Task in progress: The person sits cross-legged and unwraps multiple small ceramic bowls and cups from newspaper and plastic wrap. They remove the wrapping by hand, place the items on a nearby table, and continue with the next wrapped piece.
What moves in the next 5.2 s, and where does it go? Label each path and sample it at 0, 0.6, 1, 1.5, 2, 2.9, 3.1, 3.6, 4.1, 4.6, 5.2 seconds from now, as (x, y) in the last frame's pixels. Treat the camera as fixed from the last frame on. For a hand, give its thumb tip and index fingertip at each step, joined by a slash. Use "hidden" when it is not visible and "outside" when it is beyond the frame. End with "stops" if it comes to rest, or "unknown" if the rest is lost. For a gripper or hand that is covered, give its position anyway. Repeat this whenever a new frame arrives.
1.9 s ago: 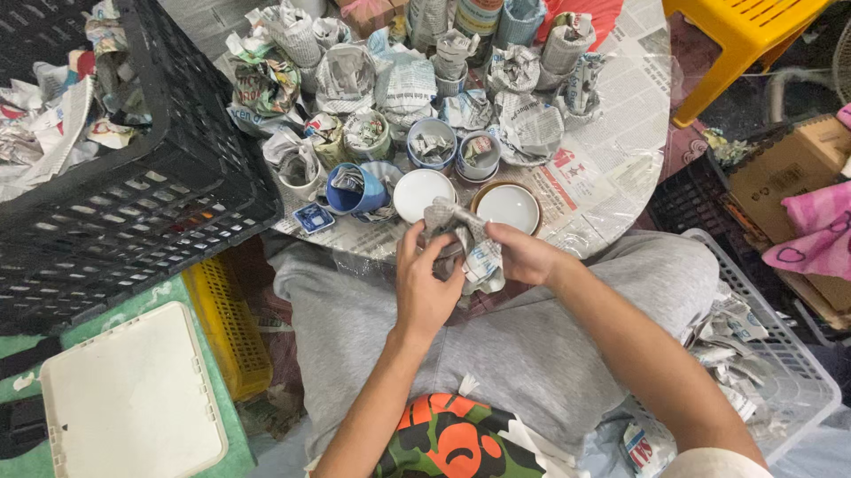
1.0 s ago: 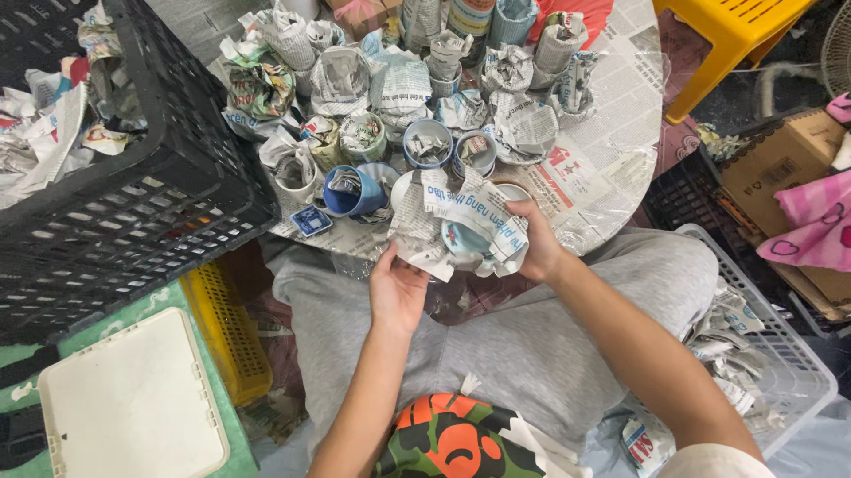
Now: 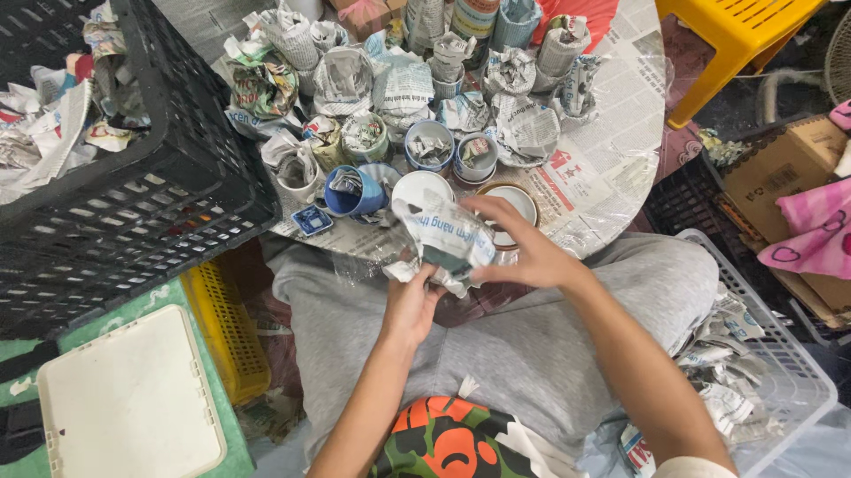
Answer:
light blue floral bowl: (447, 254) (461, 248) (454, 250) (434, 232) (416, 225) (469, 236) (486, 222) (538, 178) (569, 175) (562, 178) (564, 180)
small newspaper sheet with blue headline: (441, 239) (485, 206) (481, 193) (462, 200) (454, 239) (459, 282) (458, 274) (464, 327) (485, 325) (479, 286) (414, 236)
left hand: (433, 265)/(419, 238) (438, 273)/(422, 241) (435, 267)/(431, 256) (424, 255)/(424, 246) (410, 245)/(419, 233) (454, 260)/(444, 229) (446, 258)/(436, 227) (419, 344)/(447, 299) (446, 313)/(460, 287) (434, 298)/(436, 268) (427, 267)/(410, 238)
right hand: (479, 277)/(467, 207) (527, 192)/(521, 181) (532, 182)/(549, 157) (488, 227)/(497, 181) (497, 222)/(511, 204) (492, 231)/(496, 226) (510, 215)/(505, 217) (564, 179)/(562, 185) (593, 181)/(593, 187) (577, 187)/(593, 195) (473, 249)/(494, 177)

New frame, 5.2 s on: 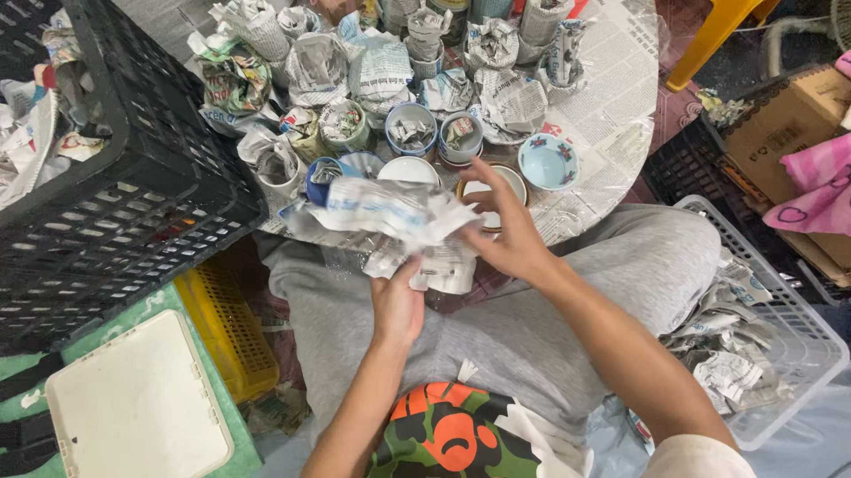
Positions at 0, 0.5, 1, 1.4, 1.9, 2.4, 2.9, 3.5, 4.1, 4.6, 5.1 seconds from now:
small newspaper sheet with blue headline: (399, 228) (432, 228) (453, 289) (446, 227) (457, 238) (465, 252) (459, 237) (455, 222) (447, 241) (449, 236) (466, 278)
left hand: (416, 259)/(397, 230) (315, 266)/(325, 216) (436, 301)/(448, 235) (442, 232)/(440, 226) (417, 232)/(424, 221) (404, 236)/(417, 204) (451, 272)/(446, 234) (430, 241)/(442, 234) (441, 264)/(440, 228) (435, 258)/(432, 227) (456, 279)/(460, 275)
right hand: (459, 238)/(475, 162) (493, 215)/(486, 204) (478, 258)/(472, 260) (498, 194)/(483, 173) (476, 234)/(469, 216) (487, 232)/(485, 232) (493, 204)/(483, 181) (490, 214)/(486, 180) (469, 238)/(463, 194) (467, 247)/(458, 221) (465, 264)/(456, 244)

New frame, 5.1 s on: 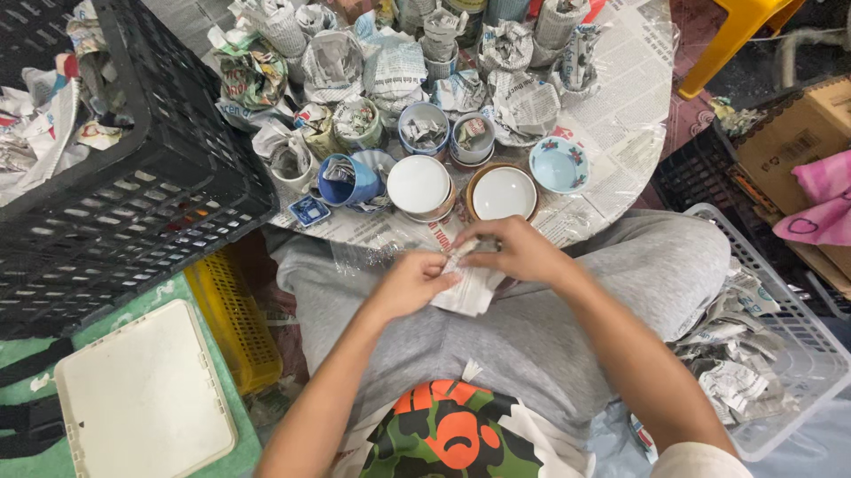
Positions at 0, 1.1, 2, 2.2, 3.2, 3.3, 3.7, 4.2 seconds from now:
light blue floral bowl: (560, 163) (560, 163) (540, 160) (540, 166) (532, 162) (532, 163) (530, 162) (548, 165)
small newspaper sheet with blue headline: (468, 279) (556, 150) (538, 165) (540, 164) (532, 167) (532, 167) (534, 164) (551, 158)
left hand: (458, 280)/(462, 276) (463, 254)/(480, 245) (463, 285)/(473, 275) (460, 285)/(471, 275) (496, 282)/(502, 265) (496, 284)/(501, 267) (489, 289)/(494, 272) (473, 283)/(481, 266)
right hand: (467, 265)/(459, 245) (559, 155)/(555, 148) (529, 169)/(540, 173) (532, 157)/(545, 156) (539, 171)/(539, 167) (542, 169)/(542, 166) (540, 159)/(539, 158) (555, 140)/(570, 115)

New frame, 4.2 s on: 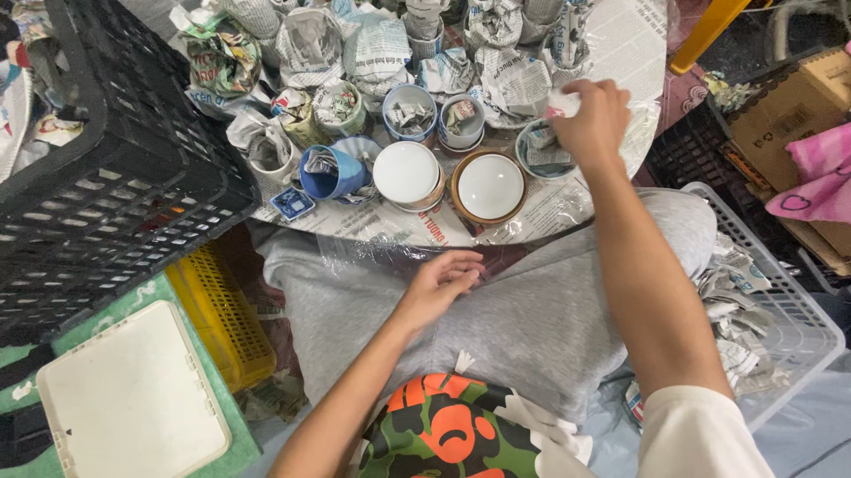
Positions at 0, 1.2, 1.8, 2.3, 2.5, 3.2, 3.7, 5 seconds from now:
light blue floral bowl: (545, 150) (481, 191) stops
small newspaper sheet with blue headline: (548, 143) (491, 198) (492, 188) (668, 139) (720, 264) hidden hidden hidden
large newspaper sheet with red and green print: (512, 88) (512, 88) (512, 88) (512, 88) (512, 88) (512, 88) (525, 99) (412, 268)
left hand: (473, 277)/(479, 259) (464, 211)/(450, 194) (466, 210)/(458, 200) (452, 213)/(447, 199) (447, 230)/(445, 216) (445, 275)/(448, 264) (444, 282)/(447, 268) (378, 288)/(415, 261)
right hand: (552, 124)/(567, 97) (482, 183)/(508, 171) (478, 194)/(496, 143) (704, 174)/(712, 155) (733, 267)/(739, 266) (709, 152)/(726, 145) (530, 115)/(529, 108) (439, 293)/(430, 273)

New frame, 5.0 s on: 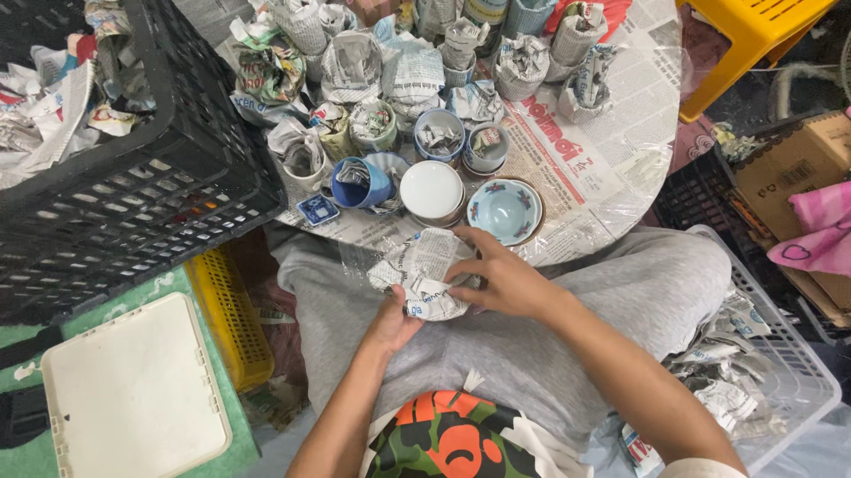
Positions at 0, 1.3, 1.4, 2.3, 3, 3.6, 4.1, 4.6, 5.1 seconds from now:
pale green bowl with handle tab: hidden hidden hidden hidden (499, 332) (452, 287) (407, 245) (397, 244) (413, 246)
large newspaper sheet with red and green print: (428, 274) (437, 259) (440, 259) (460, 298) (485, 313) (426, 248) (391, 244) (378, 231) (406, 249)
left hand: (392, 291)/(427, 269) (394, 288)/(428, 271) (394, 293)/(431, 273) (422, 283)/(453, 289) (439, 312)/(464, 320) (394, 273)/(424, 261) (339, 259)/(383, 247) (329, 258)/(363, 243) (352, 257)/(384, 246)
right hand: (455, 299)/(447, 279) (499, 222)/(492, 228) (502, 218)/(493, 224) (479, 276)/(473, 243) (498, 237)/(496, 220) (456, 303)/(453, 254) (493, 316)/(472, 302) (479, 346)/(452, 301) (537, 379)/(447, 322)

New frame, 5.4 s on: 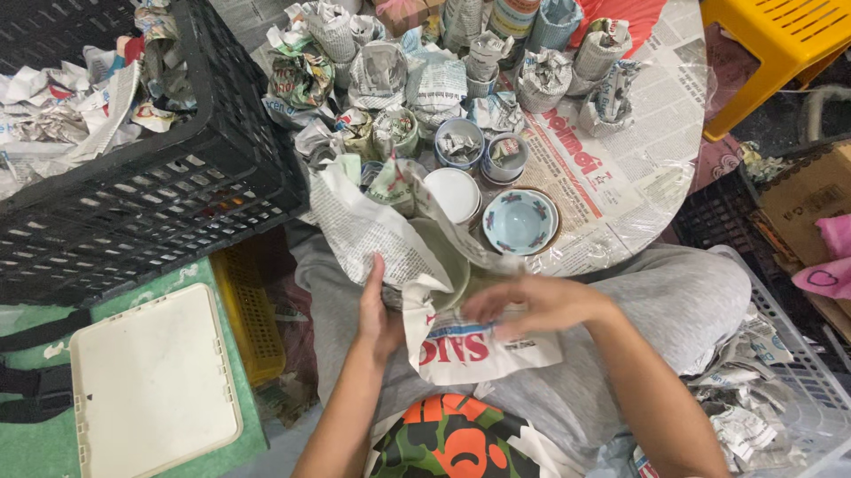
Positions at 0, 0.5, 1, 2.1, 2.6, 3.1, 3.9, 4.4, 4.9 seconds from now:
pale green bowl with handle tab: (440, 262) (476, 262) (488, 238) (593, 171) stops
large newspaper sheet with red and green print: (423, 279) (464, 284) (451, 294) (484, 279) (476, 270) (474, 274) (444, 264) (455, 258) (452, 258)
left hand: (375, 255)/(417, 249) (408, 276)/(434, 272) (401, 295)/(418, 289) (449, 320)/(439, 264) (436, 312)/(441, 266) (429, 305)/(412, 242) (396, 274)/(404, 258) (404, 261)/(410, 254) (396, 264)/(403, 250)
right hand: (496, 341)/(465, 312) (487, 269)/(476, 258) (521, 237)/(510, 240) (606, 191)/(601, 193) (596, 187)/(625, 195) (541, 231)/(538, 194) (493, 262)/(484, 255) (493, 243)/(512, 232) (497, 249)/(486, 242)

